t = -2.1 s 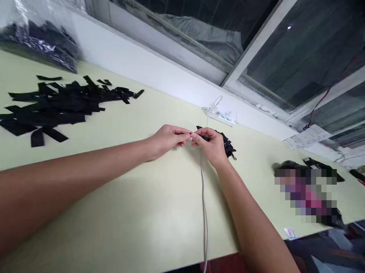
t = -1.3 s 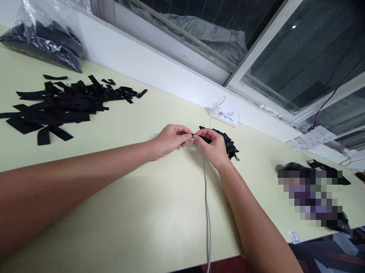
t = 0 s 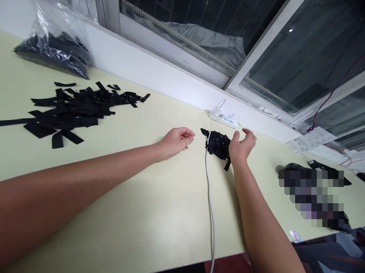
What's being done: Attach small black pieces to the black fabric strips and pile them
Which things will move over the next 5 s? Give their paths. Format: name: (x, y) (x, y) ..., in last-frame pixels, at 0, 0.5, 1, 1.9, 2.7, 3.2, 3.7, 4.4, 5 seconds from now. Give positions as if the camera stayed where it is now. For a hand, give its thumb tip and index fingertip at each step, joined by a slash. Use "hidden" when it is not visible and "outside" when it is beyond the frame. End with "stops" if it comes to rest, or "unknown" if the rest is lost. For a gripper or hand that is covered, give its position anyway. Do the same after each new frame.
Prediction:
black fabric strip: hidden hidden hidden (192, 149) (195, 140) (190, 135) (198, 143) (194, 146) (195, 147)
left hand: (196, 140)/(196, 139) (135, 104)/(129, 103) (137, 100)/(134, 103) (193, 139)/(191, 138) (193, 135)/(190, 135) (192, 138)/(192, 142) (191, 144)/(193, 143) (189, 145)/(188, 150) (188, 145)/(188, 149)
right hand: (238, 133)/(242, 130) (216, 133)/(216, 129) (214, 134)/(213, 130) (190, 139)/(189, 138) (196, 137)/(196, 138) (196, 141)/(189, 138) (195, 142)/(188, 139) (194, 147)/(185, 140) (194, 147)/(185, 140)

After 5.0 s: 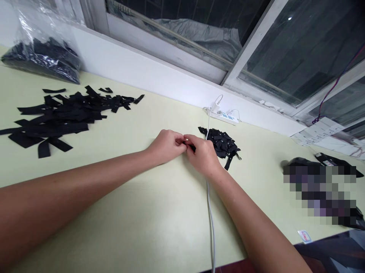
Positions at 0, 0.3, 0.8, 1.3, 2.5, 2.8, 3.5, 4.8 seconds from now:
black fabric strip: (191, 147) (191, 147) (190, 148) (192, 145) (194, 143) (194, 144) (191, 138) (192, 135)
left hand: (184, 146)/(185, 150) (183, 145)/(185, 150) (182, 145)/(183, 149) (184, 144)/(187, 144) (186, 144)/(186, 144) (185, 144)/(185, 145) (186, 139)/(188, 138) (190, 139)/(192, 141)
right hand: (191, 147)/(181, 141) (189, 147)/(180, 140) (189, 148)/(179, 142) (190, 146)/(183, 139) (188, 142)/(186, 140) (187, 142)/(184, 142) (193, 137)/(191, 137) (193, 136)/(193, 137)

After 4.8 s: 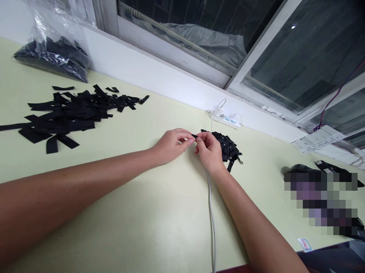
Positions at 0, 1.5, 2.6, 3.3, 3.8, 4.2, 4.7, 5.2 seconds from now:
black fabric strip: (196, 137) (195, 143) (197, 148) (198, 149) (197, 148) (194, 140) (193, 138) (192, 141)
left hand: (194, 141)/(195, 143) (192, 140)/(195, 144) (192, 140)/(195, 144) (193, 140)/(195, 145) (194, 140)/(195, 145) (192, 137)/(193, 141) (189, 133)/(191, 136) (190, 138)/(191, 137)

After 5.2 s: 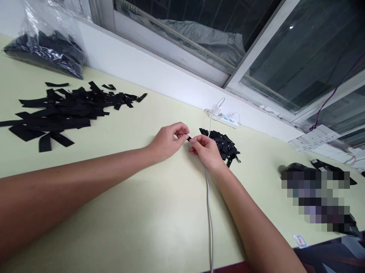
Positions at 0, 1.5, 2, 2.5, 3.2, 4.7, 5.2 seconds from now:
left hand: (188, 136)/(189, 136) (188, 137)/(189, 139) (188, 137)/(190, 139) (188, 138)/(190, 140) (187, 139)/(190, 141) (187, 139)/(190, 141) (184, 143)/(185, 151)
right hand: (189, 139)/(192, 144) (189, 140)/(191, 145) (189, 140)/(191, 145) (188, 140)/(191, 145) (189, 140)/(191, 145) (191, 138)/(193, 141) (197, 136)/(197, 139)

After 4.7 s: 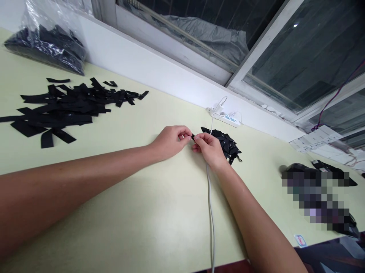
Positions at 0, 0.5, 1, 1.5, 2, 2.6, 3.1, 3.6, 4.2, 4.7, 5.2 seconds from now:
black fabric strip: (193, 138) (195, 134) (192, 138) (186, 135) (187, 135) (187, 135) (187, 136) (188, 136) (189, 136) stops
left hand: (189, 137)/(192, 139) (186, 142)/(186, 149) (191, 136)/(191, 138) stops

